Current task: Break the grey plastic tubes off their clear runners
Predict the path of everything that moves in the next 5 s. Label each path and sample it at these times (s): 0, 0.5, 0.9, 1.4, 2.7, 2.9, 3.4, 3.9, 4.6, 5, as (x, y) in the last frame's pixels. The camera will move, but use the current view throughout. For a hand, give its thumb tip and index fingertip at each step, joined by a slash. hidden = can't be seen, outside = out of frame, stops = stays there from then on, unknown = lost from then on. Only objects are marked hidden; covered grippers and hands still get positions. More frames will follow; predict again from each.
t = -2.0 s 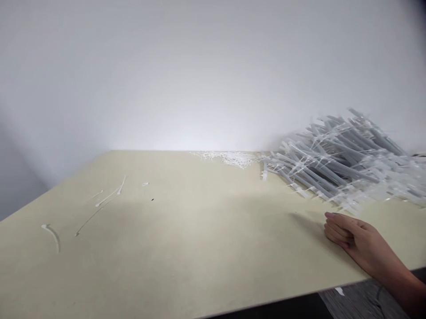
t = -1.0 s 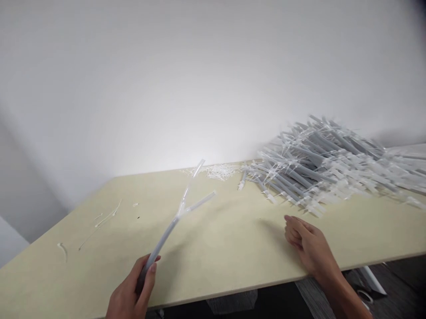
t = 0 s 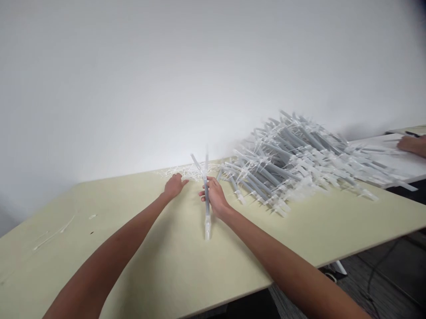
grey Y-shaped tube with clear branches: (207, 197) (210, 200) (208, 206) (204, 211) (206, 214) (209, 214) stops
white zip tie: hidden (172, 176) (198, 200) (192, 201) (190, 198) (190, 198) (193, 197) (193, 198) stops
left hand: (187, 180)/(182, 177) (173, 176)/(173, 178) (196, 204)/(197, 205) (186, 195)/(188, 188) (186, 198)/(189, 197) (187, 198)/(190, 197) (189, 200)/(193, 199) (190, 199)/(192, 202) (190, 201)/(190, 204) (190, 199)/(188, 203)
right hand: (207, 184)/(205, 178) (205, 180)/(206, 184) (199, 187)/(200, 188) (190, 199)/(190, 198) (199, 185)/(196, 191) (198, 184)/(196, 192) (195, 189)/(200, 189) (192, 191)/(200, 189) (194, 189)/(198, 190) (191, 198)/(196, 186)

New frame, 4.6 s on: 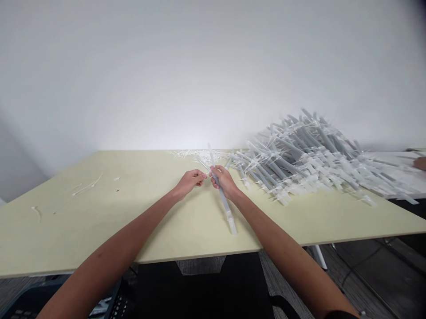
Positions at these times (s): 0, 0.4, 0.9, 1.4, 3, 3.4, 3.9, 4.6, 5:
left hand: (206, 177)/(204, 180) (206, 175)/(204, 179) (206, 174)/(202, 178) (204, 171)/(207, 177) (200, 166)/(203, 173) (189, 164)/(182, 172) (192, 163)/(186, 172) (195, 167)/(188, 175) (194, 166)/(189, 174)

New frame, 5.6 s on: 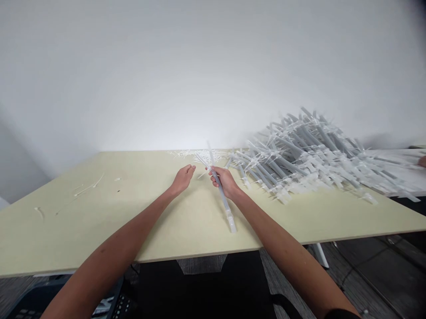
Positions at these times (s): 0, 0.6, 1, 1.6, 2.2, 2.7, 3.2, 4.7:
white zip tie: hidden hidden hidden (197, 165) (210, 173) (200, 170) (205, 173) (208, 175)
left hand: (195, 167)/(190, 175) (194, 166)/(196, 167) (195, 164)/(195, 166) (196, 164)/(195, 165) (199, 170)/(205, 161) (191, 167)/(193, 169) (201, 174)/(203, 176) (207, 175)/(207, 179)
right hand: (213, 167)/(210, 170) (220, 163)/(219, 166) (222, 163)/(219, 165) (218, 164)/(222, 162) (209, 172)/(211, 165) (212, 166)/(208, 161) (210, 167)/(212, 161) (208, 170)/(211, 174)

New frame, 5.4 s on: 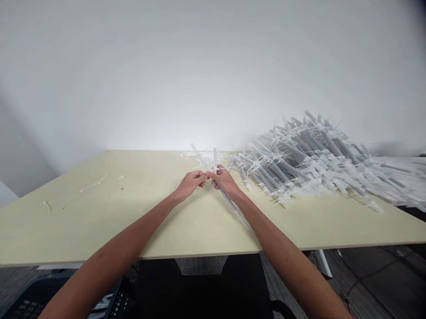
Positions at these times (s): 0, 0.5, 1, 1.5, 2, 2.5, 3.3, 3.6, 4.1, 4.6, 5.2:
left hand: (208, 176)/(205, 182) (206, 175)/(206, 180) (206, 177)/(204, 180) (205, 171)/(206, 176) (205, 172)/(208, 182) (208, 175)/(207, 188) (207, 172)/(207, 176) (208, 172)/(206, 176) (205, 174)/(205, 185) (205, 177)/(204, 188) (196, 182)/(195, 179)
right hand: (208, 173)/(212, 172) (209, 173)/(211, 171) (211, 169)/(214, 172) (212, 167)/(207, 172) (214, 165)/(209, 172) (212, 168)/(212, 176) (210, 168)/(207, 178) (211, 168)/(206, 178) (213, 167)/(209, 170) (208, 171)/(207, 174) (211, 175)/(215, 161)

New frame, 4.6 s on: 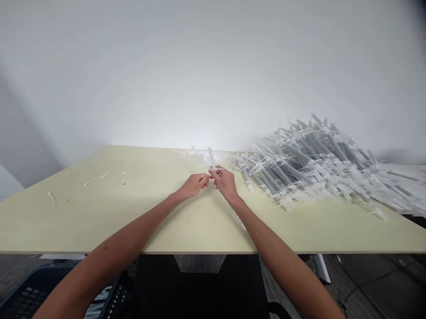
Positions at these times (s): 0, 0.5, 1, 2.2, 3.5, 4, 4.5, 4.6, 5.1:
grey Y-shaped tube with clear branches: (222, 189) (226, 195) (224, 186) (219, 179) stops
left hand: (208, 176)/(206, 186) (198, 180)/(197, 177) (190, 178)/(192, 179) (204, 170)/(204, 171) (209, 173)/(209, 173) (206, 170)/(206, 173) (208, 170)/(207, 173) (208, 170)/(207, 173) (207, 167)/(204, 173)
right hand: (211, 170)/(210, 173) (214, 174)/(218, 160) (214, 172)/(215, 168) (214, 171)/(212, 167) (214, 168)/(214, 172) (211, 171)/(213, 169) (211, 170)/(212, 174) (212, 169)/(212, 173) (217, 164)/(213, 170)

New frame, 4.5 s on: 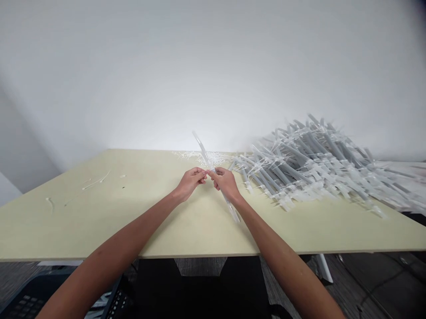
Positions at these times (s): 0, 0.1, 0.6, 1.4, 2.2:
grey Y-shaped tube with clear branches: (218, 184) (218, 184) (219, 182) (216, 179) (210, 175)

